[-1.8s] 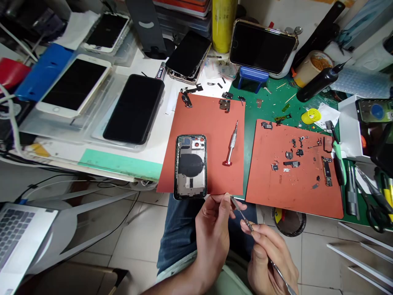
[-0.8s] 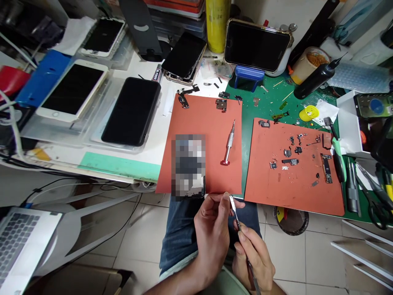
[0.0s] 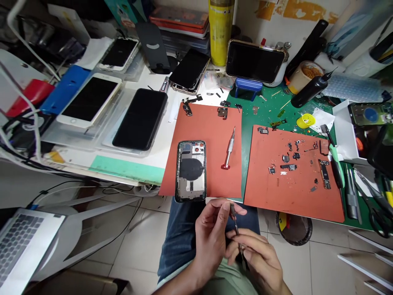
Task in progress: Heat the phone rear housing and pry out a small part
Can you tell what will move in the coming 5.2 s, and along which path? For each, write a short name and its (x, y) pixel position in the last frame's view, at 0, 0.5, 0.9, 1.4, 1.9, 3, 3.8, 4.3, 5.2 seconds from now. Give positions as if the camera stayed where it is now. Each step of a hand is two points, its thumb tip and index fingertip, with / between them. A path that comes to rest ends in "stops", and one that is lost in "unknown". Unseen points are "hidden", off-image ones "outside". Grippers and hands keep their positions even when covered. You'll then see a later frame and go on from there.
metal pry knife: (239, 241) (251, 237) (250, 236) (249, 230) (250, 230) (246, 236) (255, 224) (252, 222) (250, 229)
small dark phone part: (232, 207) (237, 222) (238, 226) (239, 224) (240, 224) (232, 215) (238, 220) (236, 217) (234, 216)
left hand: (227, 203)/(234, 210) (231, 219)/(240, 220) (231, 220)/(245, 223) (236, 222)/(248, 227) (237, 222)/(247, 225) (230, 213)/(237, 211) (233, 219)/(240, 229) (235, 214)/(239, 224) (234, 212)/(235, 221)
right hand: (244, 251)/(231, 244) (244, 234)/(235, 228) (246, 233)/(234, 232) (250, 230)/(239, 229) (248, 231)/(238, 229) (245, 237)/(237, 250) (244, 215)/(239, 232) (240, 216)/(235, 234) (237, 222)/(228, 227)

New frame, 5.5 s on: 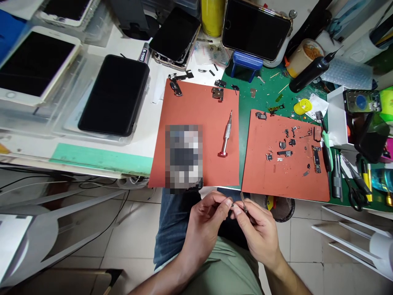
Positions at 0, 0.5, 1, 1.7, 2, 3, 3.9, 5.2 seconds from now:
metal pry knife: (249, 216) (237, 216) (258, 211) (257, 213) (256, 213) (251, 216) (246, 216) (244, 216)
small dark phone part: (232, 205) (231, 203) (230, 201) (232, 206) (234, 206) (234, 214) (229, 212) (228, 210)
left hand: (231, 201)/(231, 211) (231, 199)/(230, 212) (229, 200)/(235, 205) (230, 204)/(237, 206) (233, 204)/(238, 207) (234, 214)/(240, 210) (226, 208)/(235, 211) (226, 204)/(233, 208)
right hand: (235, 210)/(228, 215) (238, 215)/(228, 208) (256, 215)/(248, 207) (280, 222)/(258, 207) (279, 223)/(256, 207) (252, 217)/(243, 219) (251, 219)/(240, 218) (249, 217)/(237, 215)

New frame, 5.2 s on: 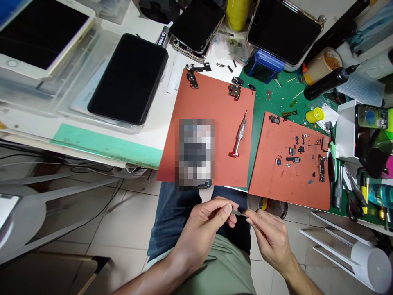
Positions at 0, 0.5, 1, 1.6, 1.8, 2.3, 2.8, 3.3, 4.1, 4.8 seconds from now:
metal pry knife: (248, 217) (254, 220) (267, 222) (256, 211) (258, 214) (274, 212) (307, 254) (274, 242) (284, 245) (274, 247)
small dark phone part: (235, 211) (238, 215) (238, 210) (238, 205) (237, 208) (241, 212) (242, 198) stops
left hand: (234, 204)/(240, 209) (239, 208)/(240, 222) (235, 205)/(237, 214) (233, 203)/(236, 201) (236, 207)/(238, 205) (238, 209)/(240, 211) (243, 194)/(240, 199) (241, 192)/(238, 196) (240, 194)/(240, 197) (240, 193)/(237, 196)
right hand: (253, 218)/(241, 216) (258, 222)/(249, 222) (274, 225)/(263, 219) (243, 210)/(237, 210) (242, 210)/(234, 218) (266, 211)/(255, 221) (288, 240)/(291, 240) (259, 225)/(263, 229) (262, 221)/(267, 222) (258, 222)/(261, 224)

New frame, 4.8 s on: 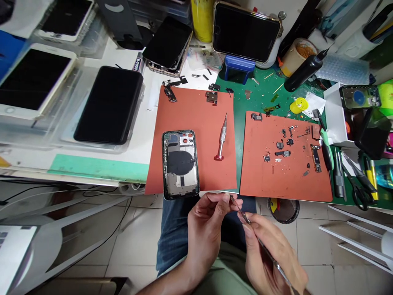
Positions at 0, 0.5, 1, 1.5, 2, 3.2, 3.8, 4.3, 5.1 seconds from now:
metal pry knife: (264, 249) (255, 247) (255, 247) (239, 227) (240, 219) (250, 224) (250, 222) (250, 223) (247, 226)
small dark phone part: (232, 197) (231, 198) (230, 199) (230, 200) (230, 200) (233, 210) (232, 217) (231, 217) (231, 220)
left hand: (228, 196)/(227, 200) (227, 197)/(226, 201) (228, 196)/(225, 203) (228, 196)/(225, 202) (228, 198)/(226, 201) (229, 212)/(234, 214) (227, 214)/(234, 223) (229, 213)/(236, 223) (226, 216)/(236, 222)
right hand: (248, 224)/(249, 226) (244, 226)/(246, 227) (246, 231)/(243, 232) (238, 241)/(237, 248) (246, 236)/(241, 244) (246, 225)/(244, 240) (261, 224)/(247, 221) (262, 230)/(251, 219) (247, 226)/(249, 241)

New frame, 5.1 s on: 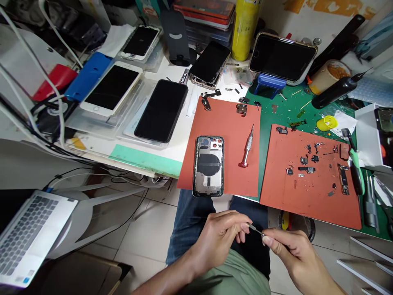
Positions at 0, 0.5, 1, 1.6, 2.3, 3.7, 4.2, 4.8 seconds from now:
metal pry knife: (264, 235) (266, 231) (285, 234) (299, 228) (308, 231) (308, 239) (309, 237) (304, 227)
small dark phone part: (249, 225) (248, 221) (252, 220) (273, 225) (277, 226) (276, 230) (278, 230) (273, 221)
left hand: (245, 221)/(254, 228) (246, 218)/(251, 226) (254, 220)/(255, 217) (269, 222)/(271, 229) (268, 218)/(270, 236) (275, 222)/(271, 243) (274, 221)/(273, 241) (258, 219)/(267, 224)
right hand: (265, 235)/(265, 252) (279, 240)/(264, 226) (271, 229)/(261, 226) (283, 224)/(277, 246) (289, 226)/(278, 243) (287, 233)/(275, 245) (288, 230)/(280, 246) (283, 224)/(274, 240)

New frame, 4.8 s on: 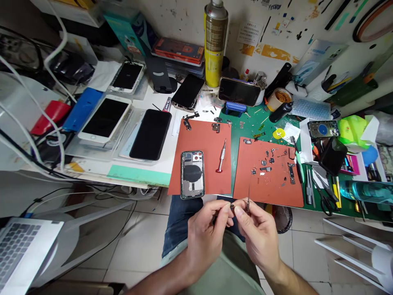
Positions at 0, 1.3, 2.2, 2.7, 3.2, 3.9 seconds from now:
small dark phone part: (233, 207) (231, 204) (230, 201) (231, 201) (231, 199) (235, 204)
left hand: (225, 207)/(230, 210) (225, 207)/(227, 204) (225, 206)/(228, 206) (226, 205)/(228, 206) (228, 199)/(230, 208) (228, 204)/(234, 210)
right hand: (237, 207)/(232, 218) (236, 203)/(231, 212) (235, 201)/(229, 207) (236, 201)/(231, 209) (239, 203)/(234, 214) (240, 206)/(234, 212)

